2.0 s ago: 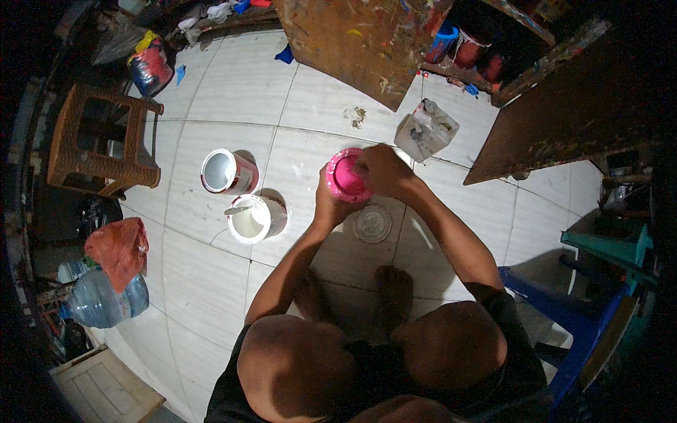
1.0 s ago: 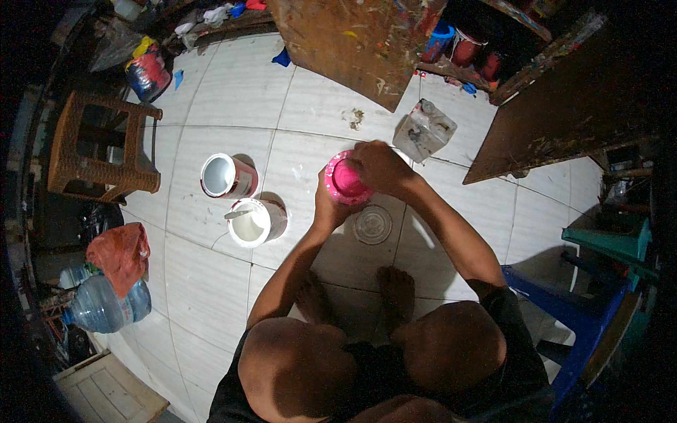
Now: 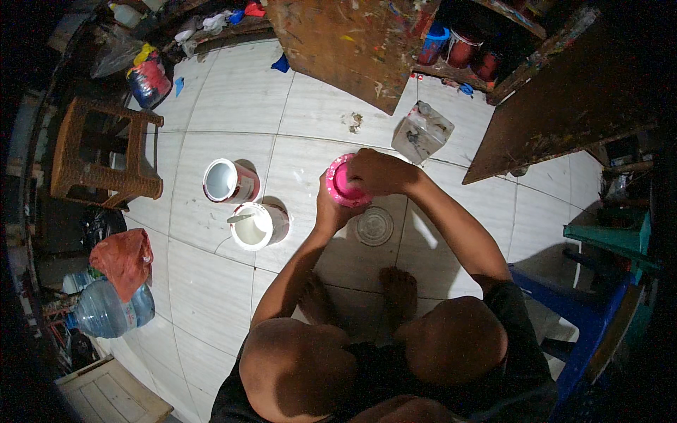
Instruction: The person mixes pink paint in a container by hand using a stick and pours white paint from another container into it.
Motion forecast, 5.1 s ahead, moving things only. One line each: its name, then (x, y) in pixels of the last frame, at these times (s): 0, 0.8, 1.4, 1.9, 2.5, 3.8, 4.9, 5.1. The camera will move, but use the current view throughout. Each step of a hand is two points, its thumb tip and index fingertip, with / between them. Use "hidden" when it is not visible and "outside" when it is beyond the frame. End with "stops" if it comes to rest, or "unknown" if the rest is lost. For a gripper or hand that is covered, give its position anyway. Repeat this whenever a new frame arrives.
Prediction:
pink paint can: (347, 182) (350, 182) (355, 185) (359, 186) (363, 186) stops
pink-coated stirring spoon: (353, 183) (356, 186) (365, 184) (372, 179) (379, 190) (380, 188) (375, 178) (377, 190)
right hand: (352, 179)/(354, 174) (355, 177)/(357, 172) (363, 179)/(366, 175) (374, 181)/(378, 179) (378, 186)/(379, 182) (379, 173)/(384, 173) stops

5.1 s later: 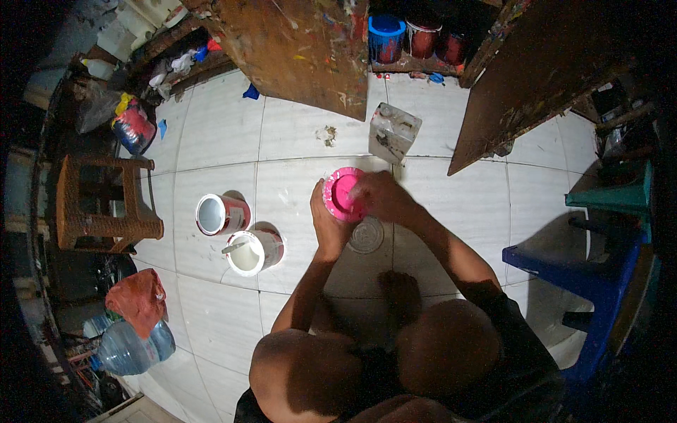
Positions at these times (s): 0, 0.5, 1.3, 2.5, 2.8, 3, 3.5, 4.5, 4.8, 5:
pink-coated stirring spoon: (355, 199) (348, 185) (346, 197) (352, 196) (345, 193) (346, 193) (355, 182) (352, 188) (358, 182) (354, 188)
left hand: (363, 208)/(333, 180) (362, 208)/(328, 178) (354, 203)/(324, 179) (350, 198)/(334, 184) (348, 198)/(332, 184) (347, 197)/(332, 183) (351, 202)/(328, 184) (350, 198)/(334, 183) (349, 201)/(330, 183) (356, 212)/(326, 182)

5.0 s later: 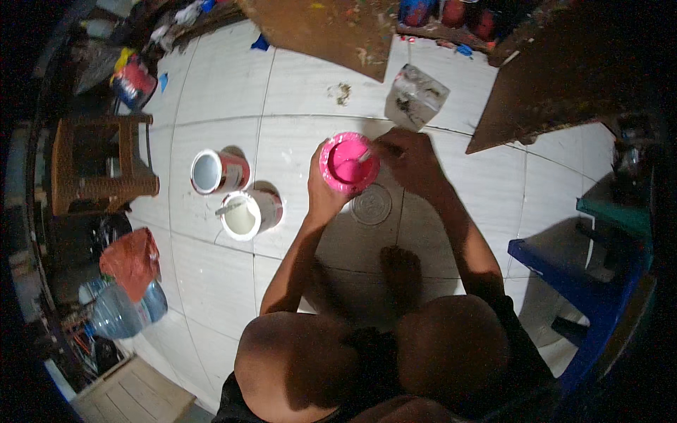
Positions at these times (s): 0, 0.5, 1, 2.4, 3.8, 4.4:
pink paint can: (349, 163) (340, 165) (339, 167) (345, 169) (326, 170) (326, 170)
pink-coated stirring spoon: (366, 155) (364, 148) (361, 153) (356, 158) (332, 149) (332, 149)
white-coated metal spoon: (228, 208) (228, 208) (228, 208) (228, 208) (220, 216) (247, 222)
left hand: (364, 180)/(334, 145) (356, 189)/(330, 143) (352, 196)/(330, 146) (354, 191)/(331, 145) (238, 187)/(206, 164) (243, 182)/(212, 182)
right hand: (370, 152)/(371, 149) (392, 123)/(388, 129) (390, 125)/(387, 132) (370, 164)/(364, 156) (237, 220)/(229, 216) (261, 225)/(257, 217)

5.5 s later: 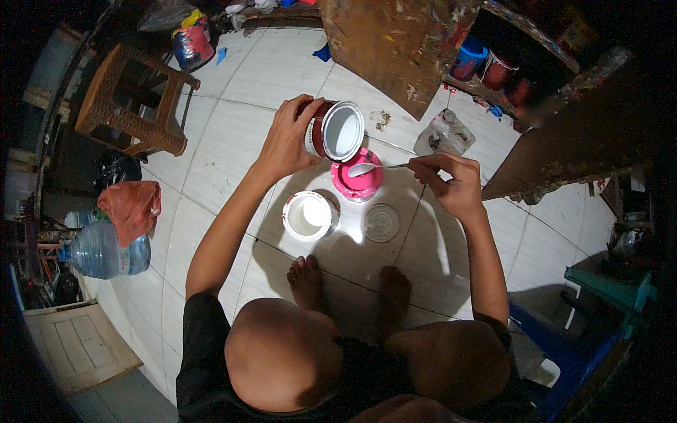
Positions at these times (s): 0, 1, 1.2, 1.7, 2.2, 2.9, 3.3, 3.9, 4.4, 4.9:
red can of white paint: (333, 130) (333, 141) (339, 139) (334, 138) (324, 138) (317, 136) (318, 137) (318, 136) (317, 137) (325, 142)
white-coated metal spoon: (379, 167) (371, 138) (372, 143) (364, 154) (371, 164) (378, 175) (377, 170) (377, 169) (377, 169) (358, 150)
left hand: (316, 158)/(320, 100) (322, 160)/(330, 106) (323, 157)/(340, 109) (320, 154)/(341, 117) (305, 159)/(339, 116) (303, 146)/(339, 112) (304, 152)/(338, 114) (304, 150)/(337, 113) (304, 152)/(338, 113) (301, 164)/(339, 114)
right hand: (418, 170)/(412, 161) (365, 162)/(359, 148) (368, 165)/(365, 151) (368, 151)/(364, 159) (385, 166)/(384, 172) (413, 188)/(415, 186) (412, 184)/(412, 179) (409, 182)/(410, 178) (409, 185)/(410, 179) (357, 153)/(354, 148)

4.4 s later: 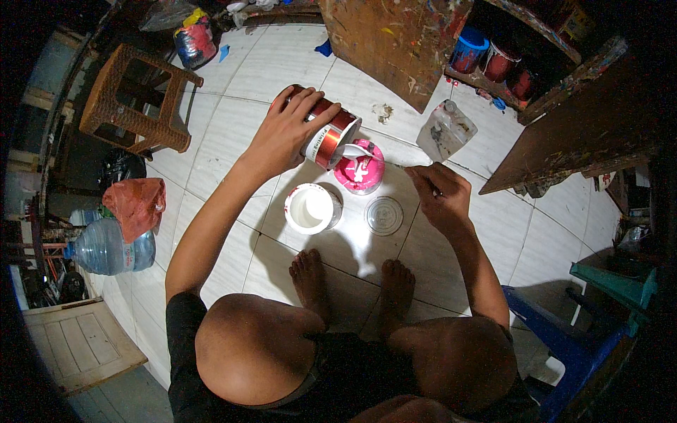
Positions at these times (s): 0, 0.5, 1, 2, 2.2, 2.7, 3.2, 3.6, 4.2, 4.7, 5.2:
white-coated metal spoon: (377, 159) (352, 139) (344, 140) (380, 155) (381, 157) (381, 159) (379, 161) (381, 159) (375, 165) (355, 147) (339, 147)
left hand: (305, 144)/(338, 104) (303, 156)/(339, 105) (302, 157)/(336, 104) (303, 152)/(336, 105) (303, 152)/(337, 104) (304, 152)/(337, 103) (300, 153)/(335, 102) (297, 155)/(333, 103) (297, 156)/(325, 100) (300, 165)/(333, 111) (301, 165)/(330, 113)
right hand: (411, 175)/(411, 170) (357, 143)/(355, 139) (356, 136)/(358, 143) (416, 169)/(417, 167) (419, 170)/(419, 167) (418, 176)/(418, 171) (412, 175)/(414, 172) (412, 177)/(415, 174) (400, 191)/(399, 186) (369, 166)/(365, 154) (348, 147)/(351, 155)

